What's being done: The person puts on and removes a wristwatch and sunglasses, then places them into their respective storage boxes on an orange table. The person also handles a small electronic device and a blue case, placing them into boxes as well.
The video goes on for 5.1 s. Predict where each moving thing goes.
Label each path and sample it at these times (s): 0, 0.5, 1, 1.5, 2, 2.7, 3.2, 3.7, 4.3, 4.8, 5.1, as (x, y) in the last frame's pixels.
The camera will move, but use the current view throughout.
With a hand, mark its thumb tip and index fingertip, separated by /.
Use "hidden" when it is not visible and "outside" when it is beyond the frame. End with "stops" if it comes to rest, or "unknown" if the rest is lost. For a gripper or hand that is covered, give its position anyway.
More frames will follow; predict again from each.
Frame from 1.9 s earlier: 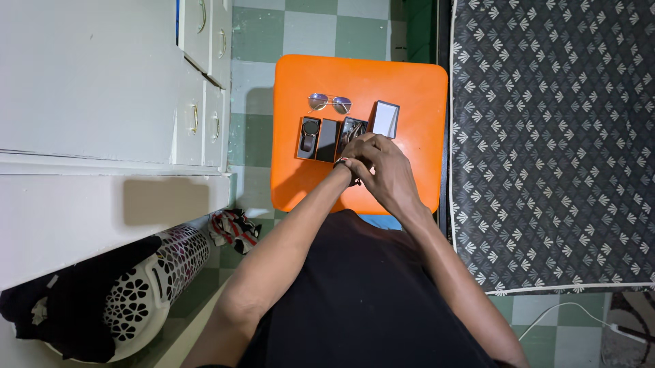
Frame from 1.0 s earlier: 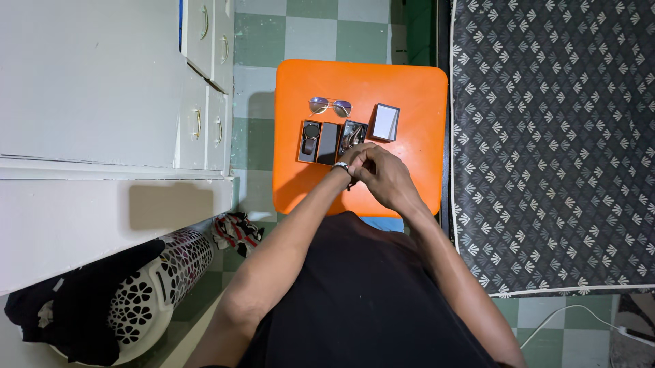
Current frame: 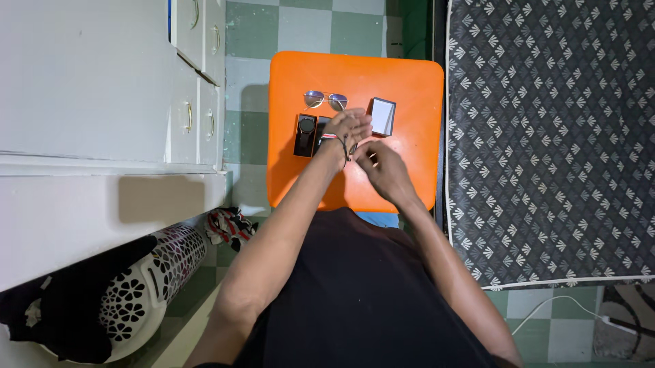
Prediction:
black, white and red beaded bracelet: (336, 141) (333, 135) (331, 130) (337, 134) (336, 149) (336, 152) (329, 158) (327, 158) (342, 150) (325, 142) (331, 138)
left hand: (356, 120)/(362, 113) (349, 102)/(357, 96) (350, 104)/(356, 96) (360, 105)/(368, 100) (369, 138)/(366, 137) (368, 141)/(376, 133) (353, 130)/(358, 123) (353, 125)/(365, 117) (375, 138)/(379, 128) (344, 129)/(353, 128) (349, 124)/(360, 117)
right hand: (354, 157)/(357, 156) (350, 157)/(358, 159) (351, 150)/(353, 144) (366, 133)/(367, 128) (349, 151)/(356, 150) (347, 150)/(356, 152) (342, 163)/(348, 164) (344, 164)/(351, 160) (361, 151)/(361, 152) (363, 146)/(360, 139) (345, 163)/(354, 163)

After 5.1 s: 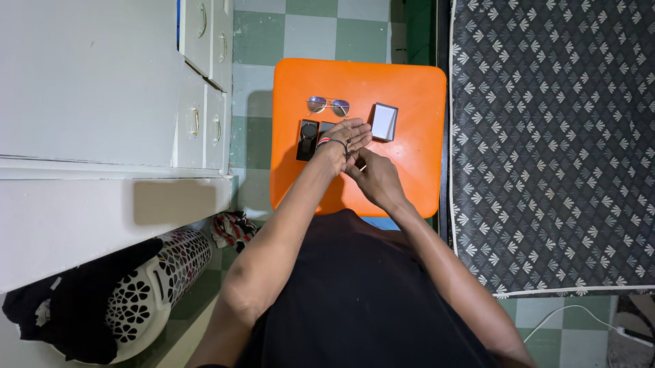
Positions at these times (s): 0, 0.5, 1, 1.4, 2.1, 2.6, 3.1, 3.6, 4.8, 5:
black, white and red beaded bracelet: (331, 143) (335, 152) (346, 146) (351, 149) (359, 144) (369, 145) (354, 138) (336, 140) (321, 144) (321, 143)
left hand: (350, 129)/(360, 122) (358, 138)/(368, 138) (363, 153)/(372, 151) (358, 170)/(366, 165) (369, 156)/(382, 154) (361, 149)/(366, 153) (346, 124)/(357, 125) (330, 143)/(333, 143) (313, 154)/(318, 146) (317, 153)/(322, 146)
right hand: (345, 168)/(354, 168) (350, 149)/(351, 147) (362, 145)/(363, 151) (356, 146)/(357, 145) (366, 141)/(368, 142) (375, 140)/(374, 145) (366, 129)/(365, 138) (338, 146)/(338, 139) (328, 147)/(326, 140) (347, 142)/(350, 139)

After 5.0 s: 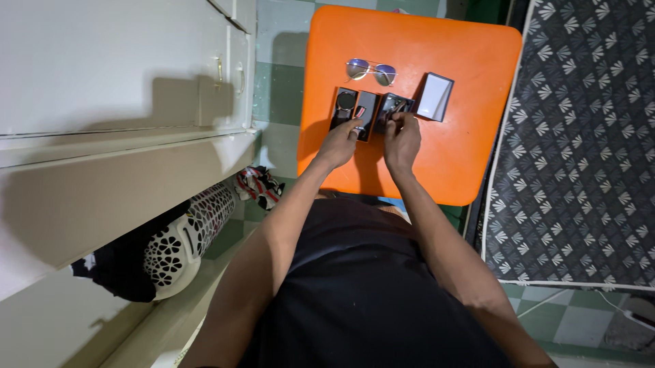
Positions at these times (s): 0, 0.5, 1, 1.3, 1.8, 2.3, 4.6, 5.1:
aviator sunglasses: (370, 72) (368, 70) (368, 70) (367, 58) (402, 76) (425, 67) hidden hidden
left hand: (354, 131)/(360, 121) (358, 115)/(363, 104) (340, 112)/(345, 102) (345, 99)/(347, 88) (372, 73)/(386, 63) (400, 80)/(414, 68) unknown
right hand: (391, 123)/(394, 119) (380, 90)/(377, 76) (379, 92)/(374, 76) (382, 78)/(379, 67) (417, 113)/(412, 86) (450, 116)/(446, 90) unknown

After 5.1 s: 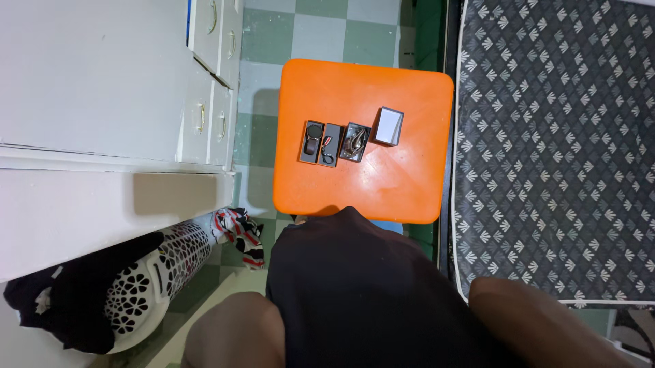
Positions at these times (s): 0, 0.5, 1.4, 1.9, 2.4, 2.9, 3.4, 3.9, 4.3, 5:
black, white and red beaded bracelet: (326, 149) (326, 149) (326, 145) (323, 140) (323, 138) (309, 132) (310, 136) (312, 140) (315, 142) (310, 148)

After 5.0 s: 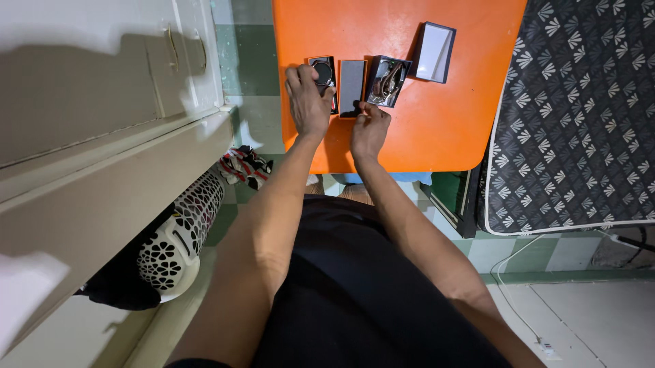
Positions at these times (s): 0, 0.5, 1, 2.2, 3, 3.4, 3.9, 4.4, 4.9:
orange box base with black watch: (323, 84) (323, 87) (323, 87) (401, 50) (417, 67) (397, 62) (372, 87) (333, 65) (329, 46)
orange box lid with grey lining: (352, 87) (348, 84) (358, 82) (444, 55) (440, 55) (398, 56) (377, 77) (333, 60) (329, 42)
left hand: (331, 89)/(311, 73) (323, 85)/(305, 85) (324, 81)/(321, 80) (397, 43)/(409, 22) (405, 63)/(415, 20) (412, 77)/(399, 47) (341, 79)/(337, 62) (315, 77)/(308, 64) (307, 95)/(310, 90)
right hand: (362, 113)/(361, 101) (345, 110)/(350, 102) (356, 114)/(356, 101) (430, 111)/(475, 68) (424, 112)/(480, 45) (405, 118)/(453, 50) (419, 95)/(406, 95) (355, 66)/(354, 55) (342, 51)/(340, 43)

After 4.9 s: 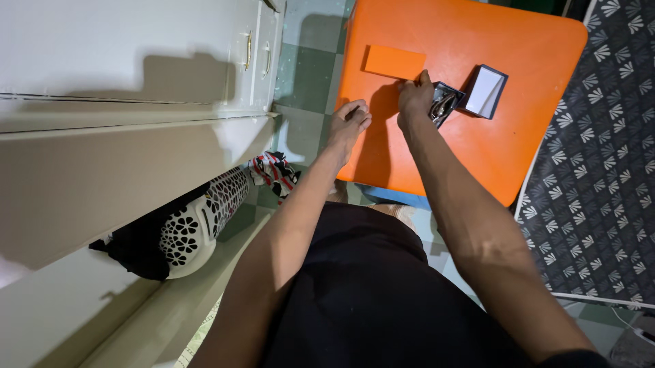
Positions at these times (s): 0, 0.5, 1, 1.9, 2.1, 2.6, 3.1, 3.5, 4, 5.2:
orange box base with black watch: (394, 65) (390, 68) (390, 64) (406, 50) (405, 50) (412, 49) (413, 47) (413, 50) (403, 49) (403, 49)
orange box lid with grey lining: (395, 62) (392, 66) (391, 60) (407, 47) (406, 47) (413, 45) (414, 44) (415, 47) (405, 47) (405, 47)
brown and metallic wristband: (443, 106) (443, 106) (443, 106) (443, 106) (443, 106) (443, 106) (443, 106) (443, 106) (445, 105) (458, 129)
left hand: (366, 104)/(368, 101) (390, 101)/(394, 93) (367, 114)/(371, 106) (375, 103)/(379, 101) (377, 102)/(381, 101) (403, 59)/(419, 23) (412, 58)/(436, 18) (410, 58)/(433, 23) (425, 80)/(420, 58) (424, 127)/(432, 120)
right hand: (405, 72)/(405, 65) (414, 110)/(423, 88) (391, 101)/(386, 74) (423, 46)/(435, 40) (429, 43)/(436, 37) (420, 53)/(446, 28) (423, 55)/(455, 35) (417, 58)/(447, 33) (457, 104)/(456, 95) (461, 136)/(448, 146)

